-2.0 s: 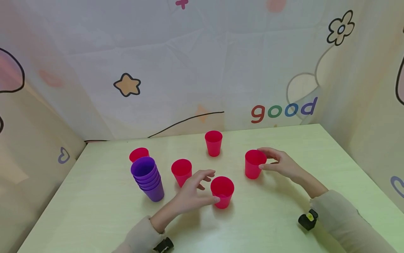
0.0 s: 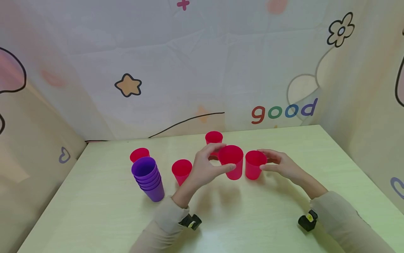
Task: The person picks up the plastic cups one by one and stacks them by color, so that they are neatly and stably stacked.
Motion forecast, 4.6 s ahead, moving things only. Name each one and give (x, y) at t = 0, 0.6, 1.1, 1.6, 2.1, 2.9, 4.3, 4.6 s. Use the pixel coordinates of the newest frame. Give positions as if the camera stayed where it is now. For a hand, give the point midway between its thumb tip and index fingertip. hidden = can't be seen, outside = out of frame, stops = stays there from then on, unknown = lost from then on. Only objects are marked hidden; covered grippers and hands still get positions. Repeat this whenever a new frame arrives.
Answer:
red plastic cup: (232, 162) (241, 146) (248, 142) (251, 145) (252, 150) (256, 157) stops
left hand: (231, 152) (238, 138) (245, 134) (248, 136) (250, 141) (253, 148) (245, 154) (241, 157)

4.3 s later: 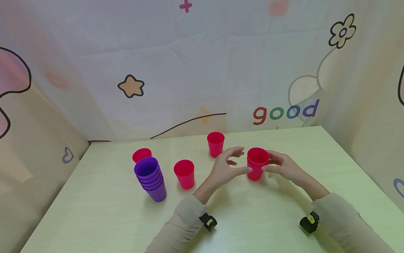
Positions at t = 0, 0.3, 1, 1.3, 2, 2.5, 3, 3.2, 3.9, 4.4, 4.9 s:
red plastic cup: (185, 174) (185, 174) (185, 174) (185, 174) (185, 174) (188, 173) (190, 174) (190, 174) (193, 173) (201, 166) (211, 160)
left hand: (246, 155) (243, 157) (223, 162) (214, 161) (197, 156) (196, 157) (195, 162) (194, 164) (197, 162) (204, 155) (212, 148)

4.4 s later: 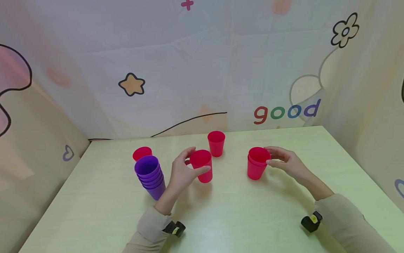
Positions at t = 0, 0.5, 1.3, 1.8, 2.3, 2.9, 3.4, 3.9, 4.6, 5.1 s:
red plastic cup: (202, 166) (211, 159) (230, 146) (242, 143) (249, 141) (258, 142) (259, 146) (259, 152) stops
left hand: (204, 154) (212, 147) (229, 136) (241, 134) (248, 132) (257, 133) (257, 139) (257, 143) (257, 147) (255, 148)

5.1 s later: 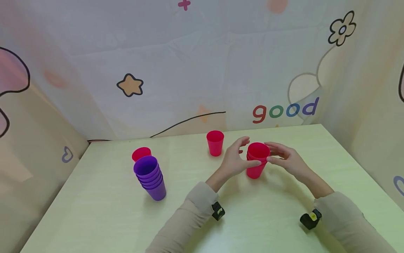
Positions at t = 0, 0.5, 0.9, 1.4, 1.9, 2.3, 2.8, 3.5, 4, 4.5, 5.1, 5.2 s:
stack of purple cups: (150, 178) (150, 178) (150, 178) (150, 178) (150, 178) (150, 178) (150, 178) (151, 177) (157, 177) (168, 173) (181, 170) (181, 170)
left hand: (254, 147) (246, 150) (235, 153) (220, 158) (198, 160) (177, 158) (155, 157) (152, 165) (158, 164) (170, 160) (182, 157) (182, 156)

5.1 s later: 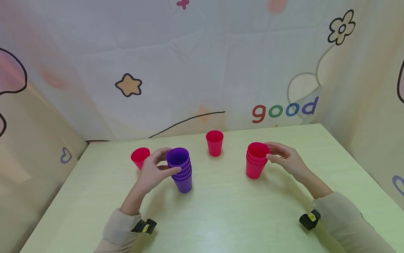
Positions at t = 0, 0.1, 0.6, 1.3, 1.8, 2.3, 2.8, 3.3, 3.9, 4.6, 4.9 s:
red plastic cup: (140, 158) (140, 158) (140, 158) (140, 158) (140, 158) (143, 161) (142, 160) (140, 156) (138, 152) (140, 145) (144, 143)
left hand: (181, 157) (181, 157) (169, 157) (149, 157) (143, 151) (145, 153) (147, 151) (145, 147) (144, 142) (145, 134) (149, 131)

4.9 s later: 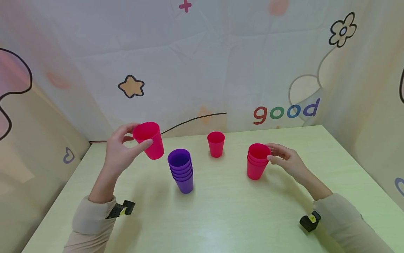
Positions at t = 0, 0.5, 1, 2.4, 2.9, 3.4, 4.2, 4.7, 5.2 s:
red plastic cup: (150, 140) (160, 139) (174, 142) (213, 145) (229, 148) (240, 145) (257, 139) (259, 143) (260, 147)
left hand: (151, 131) (161, 131) (174, 133) (214, 137) (229, 140) (239, 137) (255, 131) (258, 135) (257, 140)

